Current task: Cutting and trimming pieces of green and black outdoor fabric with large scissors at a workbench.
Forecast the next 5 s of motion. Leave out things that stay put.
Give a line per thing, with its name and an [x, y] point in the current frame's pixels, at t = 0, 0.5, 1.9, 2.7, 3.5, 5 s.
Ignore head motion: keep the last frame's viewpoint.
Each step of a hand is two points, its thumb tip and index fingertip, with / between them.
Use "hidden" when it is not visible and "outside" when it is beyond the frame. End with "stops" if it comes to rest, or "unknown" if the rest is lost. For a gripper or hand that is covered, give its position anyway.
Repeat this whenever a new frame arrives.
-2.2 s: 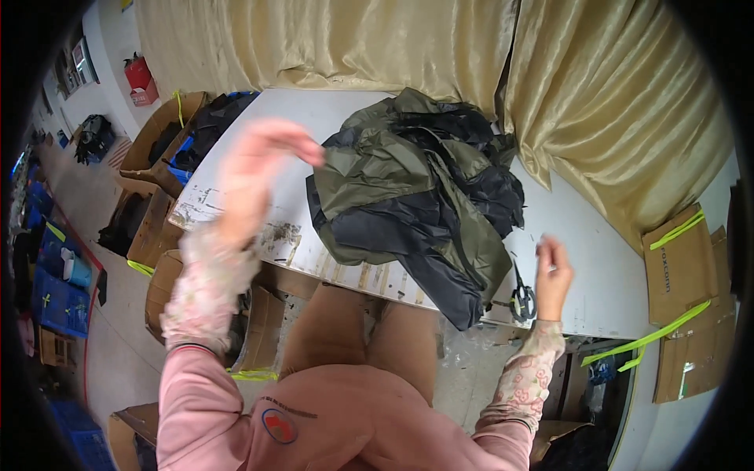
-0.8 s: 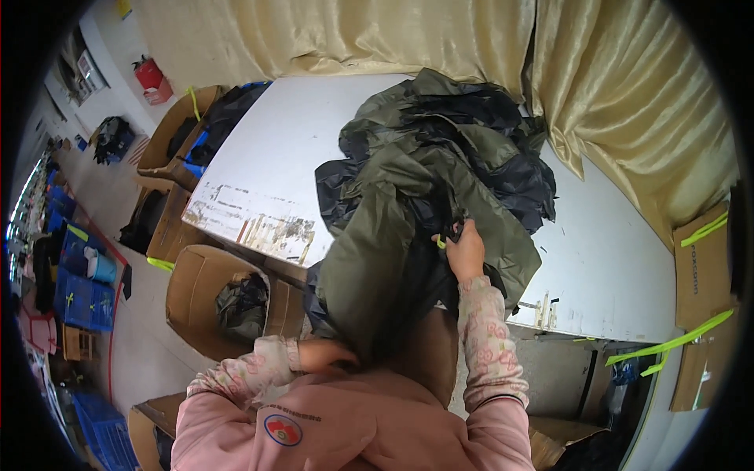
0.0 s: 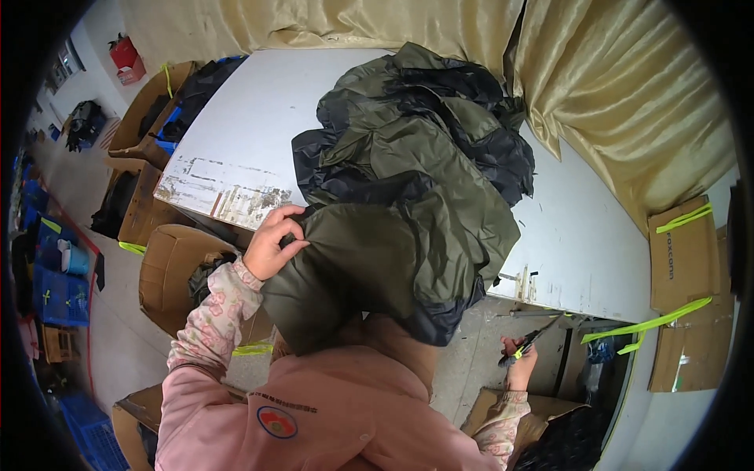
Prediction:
large black scissors: [525, 344] [414, 206] [521, 233] [477, 242] [400, 252] [478, 275]
green and black fabric piece: [359, 265] [367, 266] [389, 273] [378, 286] [376, 296] [361, 247]
left hand: [304, 245]/[298, 239] [314, 240]/[309, 233] [305, 218]/[305, 224] [339, 253]/[343, 244] [352, 266]/[352, 262] [322, 187]/[326, 170]
right hand: [507, 338]/[516, 341] [430, 221]/[434, 205] [498, 253]/[509, 246] [464, 257]/[481, 242] [407, 275]/[427, 246] [462, 285]/[474, 277]

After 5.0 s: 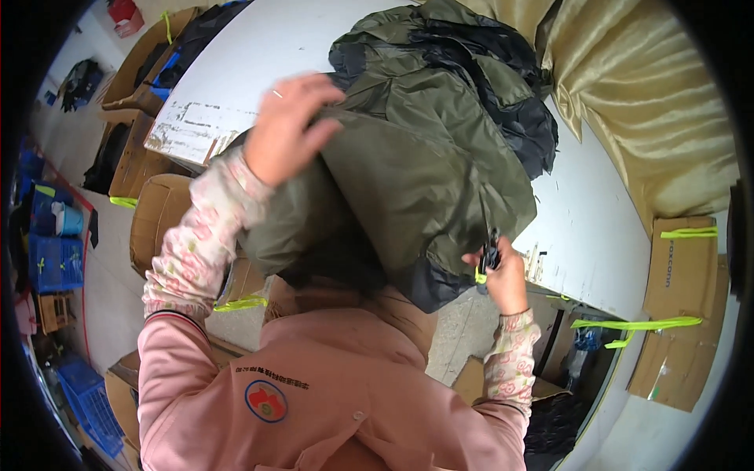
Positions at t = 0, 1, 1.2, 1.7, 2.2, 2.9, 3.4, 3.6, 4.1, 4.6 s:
large black scissors: [490, 248] [460, 259] [449, 255] [459, 260] [498, 270] [487, 280] [482, 275] stops
left hand: [333, 135]/[341, 115] [409, 244]/[408, 236] [405, 233]/[405, 228] [401, 228]/[401, 222] [415, 273]/[433, 249] [427, 271]/[432, 266] [428, 273]/[434, 267] [429, 276]/[435, 269] [428, 281]/[434, 274] [428, 282]/[433, 276]
right hand: [473, 258]/[487, 251] [445, 263]/[459, 253] [433, 263]/[445, 252] [427, 255]/[447, 251] [454, 277]/[472, 269] [458, 291]/[481, 281] [490, 302]/[513, 276] [488, 303]/[508, 277] [495, 303]/[512, 280] [495, 302]/[513, 281]

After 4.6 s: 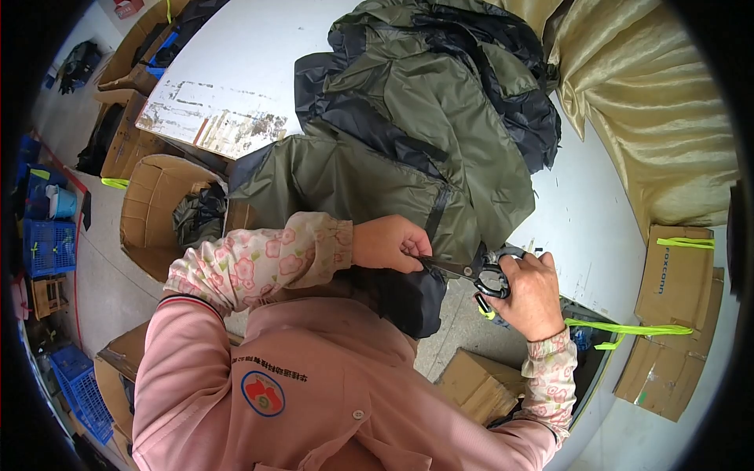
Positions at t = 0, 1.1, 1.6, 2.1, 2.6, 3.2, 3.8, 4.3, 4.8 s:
large black scissors: [471, 272] [523, 241] [530, 239] [525, 249] [424, 240] [427, 242] [488, 200] [475, 226] [466, 321]
green and black fabric piece: [359, 194] [369, 211] [374, 211] [382, 218] [362, 217] [362, 216] [149, 213] [166, 216] [166, 216]
green and black fabric piece: [429, 121] [429, 121] [429, 121] [429, 121] [429, 121] [429, 121] [429, 121] [415, 136] [401, 232]
left hand: [419, 271]/[424, 266] [317, 260]/[314, 250] [354, 263]/[356, 257] [341, 243]/[341, 237] [352, 250]/[356, 244] [350, 250]/[354, 244] [76, 219]/[76, 214] [318, 109]/[306, 86] [265, 192]/[256, 187]
right hand: [488, 296]/[508, 275] [497, 256]/[509, 253] [505, 255]/[515, 254] [506, 259]/[518, 259] [443, 265]/[459, 228] [443, 260]/[460, 235] [476, 202]/[492, 199] [464, 235]/[469, 223] [450, 332]/[459, 320]

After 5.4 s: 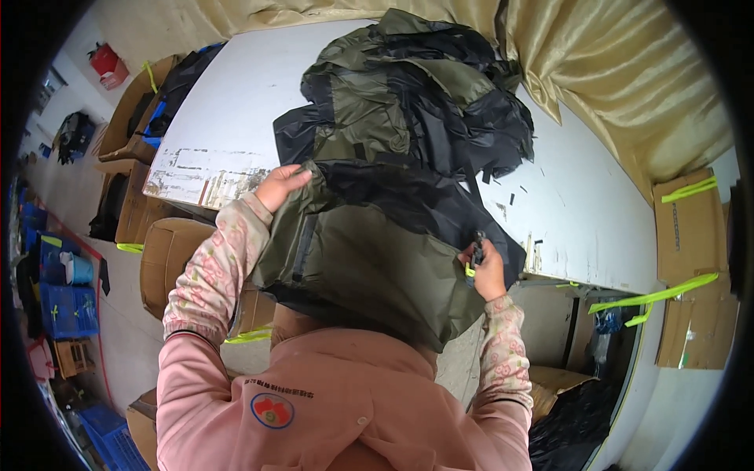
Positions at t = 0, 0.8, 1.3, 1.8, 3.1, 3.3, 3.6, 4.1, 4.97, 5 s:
large black scissors: [477, 251] [497, 240] [490, 248] [401, 219] [397, 226] [399, 228] [443, 227] [459, 306] [466, 309] [467, 308]
green and black fabric piece: [383, 253] [368, 260] [367, 264] [328, 278] [323, 282] [324, 284] [317, 260] [346, 219] [341, 239] [341, 238]
left hand: [311, 180]/[313, 174] [338, 188]/[343, 180] [327, 209]/[329, 200] [340, 230]/[340, 218] [345, 236]/[349, 223] [346, 238]/[352, 222] [332, 195]/[335, 181] [368, 256]/[371, 246] [413, 300]/[412, 298] [413, 301]/[412, 298]
right hand: [472, 261]/[473, 252] [490, 256]/[491, 250] [475, 257]/[485, 253] [408, 243]/[430, 219] [403, 251]/[423, 231] [411, 249]/[425, 235] [430, 250]/[450, 238] [439, 320]/[454, 310] [455, 327]/[480, 307] [456, 328]/[482, 306]

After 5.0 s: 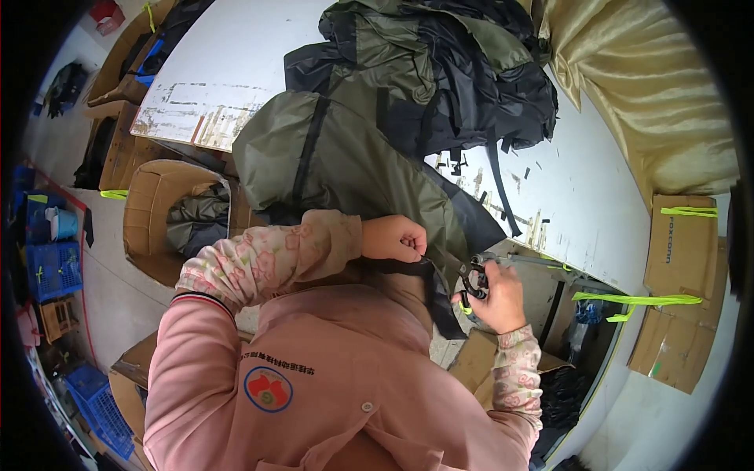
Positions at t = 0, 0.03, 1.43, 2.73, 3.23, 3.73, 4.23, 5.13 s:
large black scissors: [471, 277] [473, 276] [483, 252] [393, 222] [384, 219] [469, 162] [470, 94] [539, 213]
green and black fabric piece: [359, 188] [360, 188] [365, 190] [352, 187] [351, 186] [234, 202] [191, 210] [191, 210]
green and black fabric piece: [395, 88] [395, 88] [395, 88] [395, 88] [395, 88] [395, 88] [383, 89] [411, 210]
left hand: [418, 262]/[417, 259] [418, 262]/[417, 259] [304, 220]/[308, 208] [325, 231]/[336, 221] [329, 235]/[340, 224] [100, 220]/[100, 212] [241, 158]/[237, 145] [396, 176]/[406, 153]
right hand: [458, 295]/[486, 276] [459, 296]/[488, 276] [462, 265]/[474, 258] [399, 243]/[416, 214] [392, 243]/[409, 216] [454, 173]/[465, 168] [458, 93]/[478, 91] [526, 216]/[534, 213]

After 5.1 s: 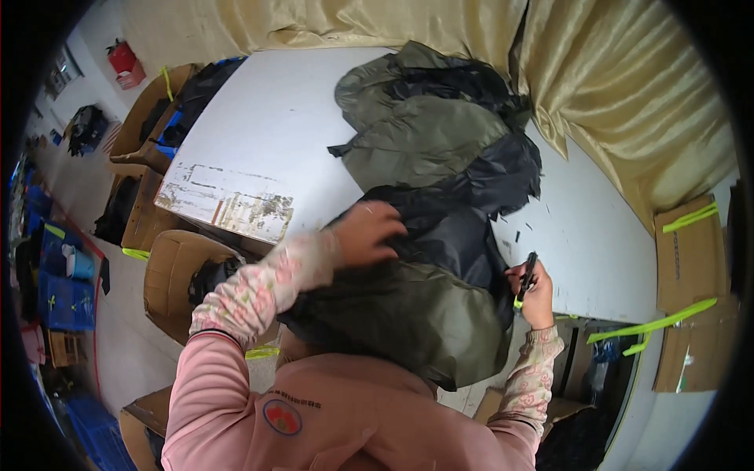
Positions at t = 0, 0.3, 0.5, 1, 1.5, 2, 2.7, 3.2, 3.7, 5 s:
large black scissors: [527, 274] [547, 299] [506, 303] [497, 291] [504, 281] [438, 271] [394, 265] [398, 268] [418, 267] [454, 340]
green and black fabric piece: [406, 288] [413, 290] [404, 286] [390, 285] [393, 306] [367, 313] [361, 318] [363, 320] [363, 321] [368, 279]
left hand: [392, 259]/[400, 238] [349, 239]/[355, 219] [340, 244]/[349, 226] [330, 232]/[328, 226] [310, 254]/[310, 243] [334, 269]/[341, 249] [344, 276]/[350, 259] [345, 277]/[352, 259] [342, 276]/[351, 259] [401, 334]/[407, 331]
right hand: [515, 280]/[521, 275] [538, 308]/[543, 303] [499, 310]/[503, 300] [490, 296]/[494, 291] [495, 294]/[498, 290] [433, 291]/[454, 272] [400, 292]/[422, 266] [403, 294]/[421, 268] [419, 287]/[433, 271] [456, 355]/[474, 335]

